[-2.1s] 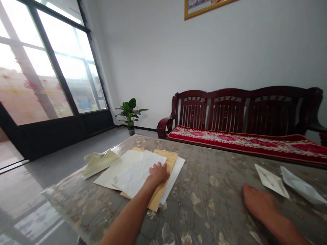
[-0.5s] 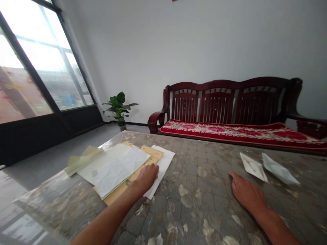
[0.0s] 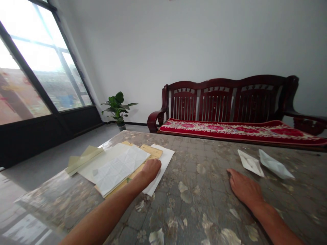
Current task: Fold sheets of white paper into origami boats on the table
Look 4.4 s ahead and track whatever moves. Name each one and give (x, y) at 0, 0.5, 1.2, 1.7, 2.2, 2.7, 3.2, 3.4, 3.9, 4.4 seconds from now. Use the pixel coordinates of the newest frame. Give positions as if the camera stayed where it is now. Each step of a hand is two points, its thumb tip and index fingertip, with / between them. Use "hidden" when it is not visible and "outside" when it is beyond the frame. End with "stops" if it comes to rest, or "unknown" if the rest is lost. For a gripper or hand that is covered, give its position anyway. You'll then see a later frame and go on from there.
white lined paper sheet: (121, 169) (123, 163) (121, 161) (172, 171) (182, 178) (181, 178) (187, 181) (188, 181) (192, 181) (203, 179)
cream paper sheet: hidden hidden hidden hidden hidden (176, 197) (184, 160) (183, 160) (162, 180) (153, 176)
left hand: (157, 166)/(157, 168) (126, 176)/(129, 170) (121, 173)/(121, 177) (167, 193)/(172, 188) (159, 171)/(160, 172) (161, 166)/(160, 164) (169, 166)/(170, 162) (166, 164)/(168, 160) (166, 159)/(165, 151) unknown
right hand: (233, 176)/(228, 172) (233, 177)/(227, 172) (233, 177)/(227, 171) (218, 178)/(213, 166) (204, 187)/(199, 180) (208, 181)/(205, 183) (209, 180)/(212, 165) (211, 181)/(212, 167) (219, 181)/(211, 176) (227, 179)/(219, 175)

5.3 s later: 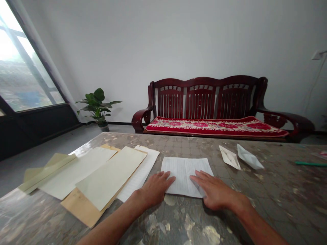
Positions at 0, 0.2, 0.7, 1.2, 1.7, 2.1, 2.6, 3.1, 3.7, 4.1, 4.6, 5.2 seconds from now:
white lined paper sheet: (186, 176) (186, 174) (186, 168) (187, 167) (188, 168) (188, 170) stops
left hand: (162, 191)/(175, 179) (162, 186)/(173, 179) (166, 170)/(164, 177) (166, 168)/(164, 175) (167, 168)/(165, 170) (165, 170)/(163, 165) (164, 169)/(164, 162) (164, 169)/(163, 160) (164, 168)/(165, 165) (168, 171)/(172, 170) (191, 173)/(188, 161) (191, 176)/(186, 163)
right hand: (208, 199)/(191, 178) (210, 195)/(192, 177) (209, 175)/(207, 178) (209, 168)/(206, 167) (211, 170)/(210, 166) (212, 174)/(209, 162) (209, 169)/(205, 164) (208, 169)/(204, 165) (208, 169)/(204, 166) (208, 168)/(205, 169) (210, 169)/(207, 169) (200, 163)/(194, 160)

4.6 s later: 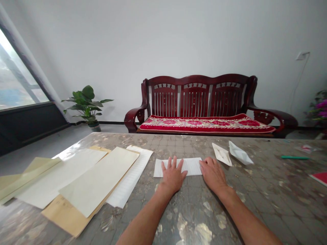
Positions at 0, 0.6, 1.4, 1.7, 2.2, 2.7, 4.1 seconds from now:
white lined paper sheet: (181, 167) (180, 169) (180, 168) (178, 169) (182, 168) (183, 170) (185, 173)
left hand: (185, 171)/(182, 160) (184, 175)/(180, 162) (176, 172)/(174, 161) (171, 171)/(168, 160) (165, 170)/(162, 159) (166, 169)/(164, 159) (164, 169)/(166, 160)
right hand: (203, 167)/(200, 167) (193, 161)/(188, 159) (177, 164)/(179, 155) (184, 167)/(187, 157) (202, 166)/(205, 157) (204, 166)/(203, 158) (209, 170)/(204, 163)

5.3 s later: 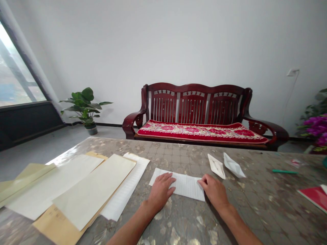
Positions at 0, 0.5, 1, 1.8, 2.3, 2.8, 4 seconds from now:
white lined paper sheet: (180, 184) (178, 182) (177, 191) (179, 192) (179, 174) stops
left hand: (172, 188)/(175, 181) (172, 185)/(177, 169) (169, 183)/(173, 187) (170, 190)/(172, 188) (165, 183)/(168, 180) (165, 174)/(160, 181) (174, 175)/(174, 173)
right hand: (201, 179)/(204, 185) (197, 190)/(201, 195) (211, 175)/(203, 163) (190, 182)/(184, 183) (193, 182)/(193, 187) (195, 177)/(197, 183) (195, 182)/(186, 180)

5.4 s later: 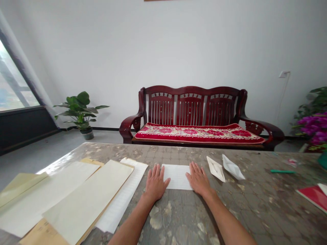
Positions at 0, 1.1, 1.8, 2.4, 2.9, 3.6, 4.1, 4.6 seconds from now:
cream paper boat: (216, 169) (214, 167) (245, 167) (245, 168) (246, 168) (245, 167) stops
right hand: (187, 173)/(190, 164) (225, 176)/(223, 177) (255, 175)/(254, 175) (254, 177)/(253, 175) (252, 178)/(254, 172) (254, 178)/(251, 174) stops

